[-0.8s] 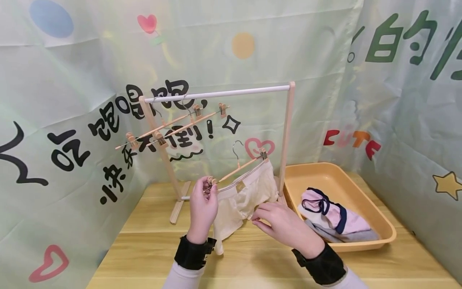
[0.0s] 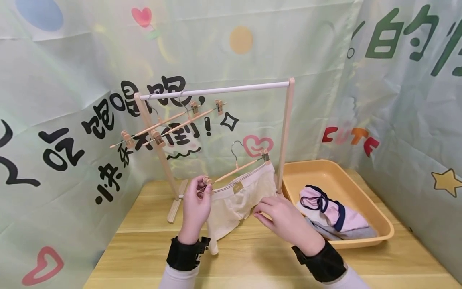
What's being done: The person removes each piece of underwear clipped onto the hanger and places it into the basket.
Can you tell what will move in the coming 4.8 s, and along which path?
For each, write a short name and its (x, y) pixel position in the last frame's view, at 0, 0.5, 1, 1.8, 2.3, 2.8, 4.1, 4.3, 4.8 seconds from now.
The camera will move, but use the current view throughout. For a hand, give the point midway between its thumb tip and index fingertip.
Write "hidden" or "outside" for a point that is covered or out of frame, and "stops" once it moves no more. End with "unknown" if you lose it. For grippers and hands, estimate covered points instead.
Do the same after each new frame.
wooden clip hanger: (238, 169) (237, 171) (241, 176) (247, 183) (248, 188) (242, 188) stops
cream underwear: (240, 201) (239, 204) (244, 208) (247, 215) (248, 217) (243, 219) (246, 220) (248, 220) (252, 220)
left hand: (212, 183) (208, 182) (208, 184) (209, 187) (209, 190) (204, 189) (204, 188) (206, 188) (209, 187)
right hand: (258, 216) (273, 193) (291, 179) (298, 170) (293, 175) stops

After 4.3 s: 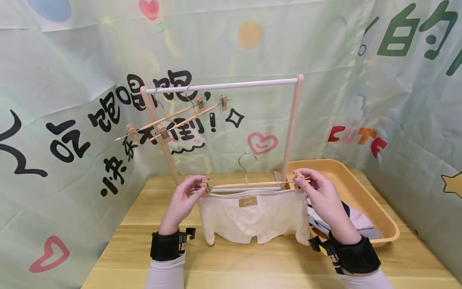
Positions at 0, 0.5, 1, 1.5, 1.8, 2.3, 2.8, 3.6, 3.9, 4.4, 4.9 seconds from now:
wooden clip hanger: (247, 185) (247, 186) (247, 193) (245, 200) (243, 201) (243, 202) (239, 201) stops
cream underwear: (252, 218) (256, 218) (261, 223) (262, 225) (262, 226) (263, 227) (260, 225) (257, 223) (257, 223) (258, 225) (259, 227)
left hand: (210, 184) (214, 183) (232, 187) (249, 198) (252, 202) (252, 204) (247, 202) (243, 203) stops
right hand: (300, 177) (300, 177) (293, 182) (287, 186) (285, 186) (285, 187) (284, 191) (283, 194) stops

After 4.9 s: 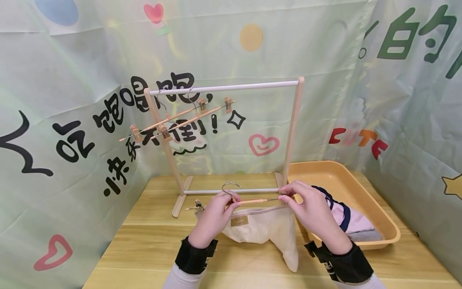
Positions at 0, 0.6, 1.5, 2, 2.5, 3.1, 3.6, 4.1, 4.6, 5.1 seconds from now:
wooden clip hanger: (238, 202) (237, 202) (237, 201) (241, 207) (248, 211) (250, 214) (249, 213) (250, 209) (260, 200) (261, 198)
cream underwear: (260, 227) (256, 238) (256, 238) (256, 239) (253, 240) (253, 241) (253, 241) (253, 239) (246, 233) (242, 233)
left hand: (245, 205) (244, 204) (244, 204) (249, 208) (253, 212) (255, 215) (255, 214) (248, 203) (216, 182) (221, 184)
right hand: (283, 198) (284, 197) (283, 193) (269, 201) (256, 212) (255, 215) (256, 217) (260, 212) (268, 204) (269, 201)

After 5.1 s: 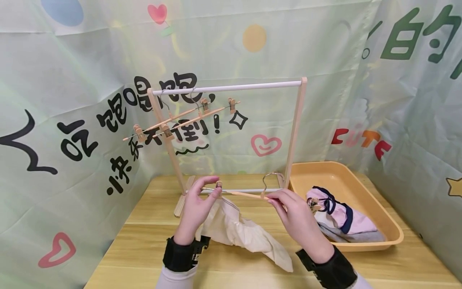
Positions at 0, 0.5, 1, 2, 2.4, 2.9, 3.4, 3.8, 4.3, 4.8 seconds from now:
cream underwear: (244, 233) (244, 233) (244, 233) (244, 235) (244, 235) (247, 246) stops

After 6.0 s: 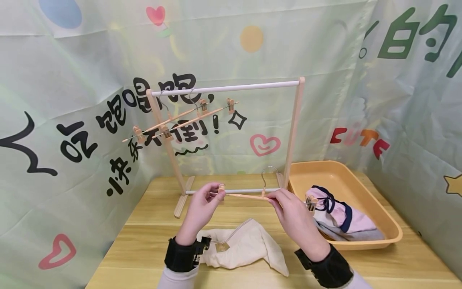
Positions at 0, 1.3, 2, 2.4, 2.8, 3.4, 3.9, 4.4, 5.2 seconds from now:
wooden clip hanger: (263, 198) (249, 177) (236, 166) (233, 164) (229, 162) (223, 159) stops
left hand: (229, 191) (213, 180) (201, 177) (199, 177) (195, 177) (189, 176) stops
right hand: (271, 202) (263, 203) (259, 209) (258, 209) (258, 210) (255, 213) (244, 226) (233, 246) (231, 253)

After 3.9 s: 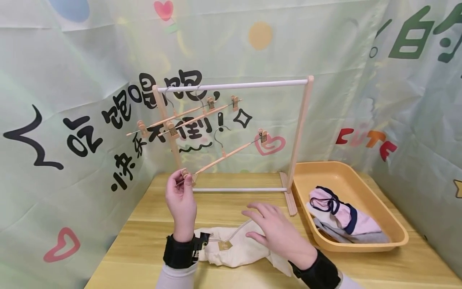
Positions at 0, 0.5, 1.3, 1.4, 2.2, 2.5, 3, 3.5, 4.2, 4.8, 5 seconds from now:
cream underwear: (244, 246) (244, 246) (244, 246) (244, 246) (229, 250) (228, 253) (235, 245) (246, 234) (268, 214) (295, 201) (300, 197)
right hand: (248, 225) (236, 244) (234, 251) (234, 251) (241, 247) (244, 245) (249, 234) (256, 221) (278, 202) (309, 187) (316, 183)

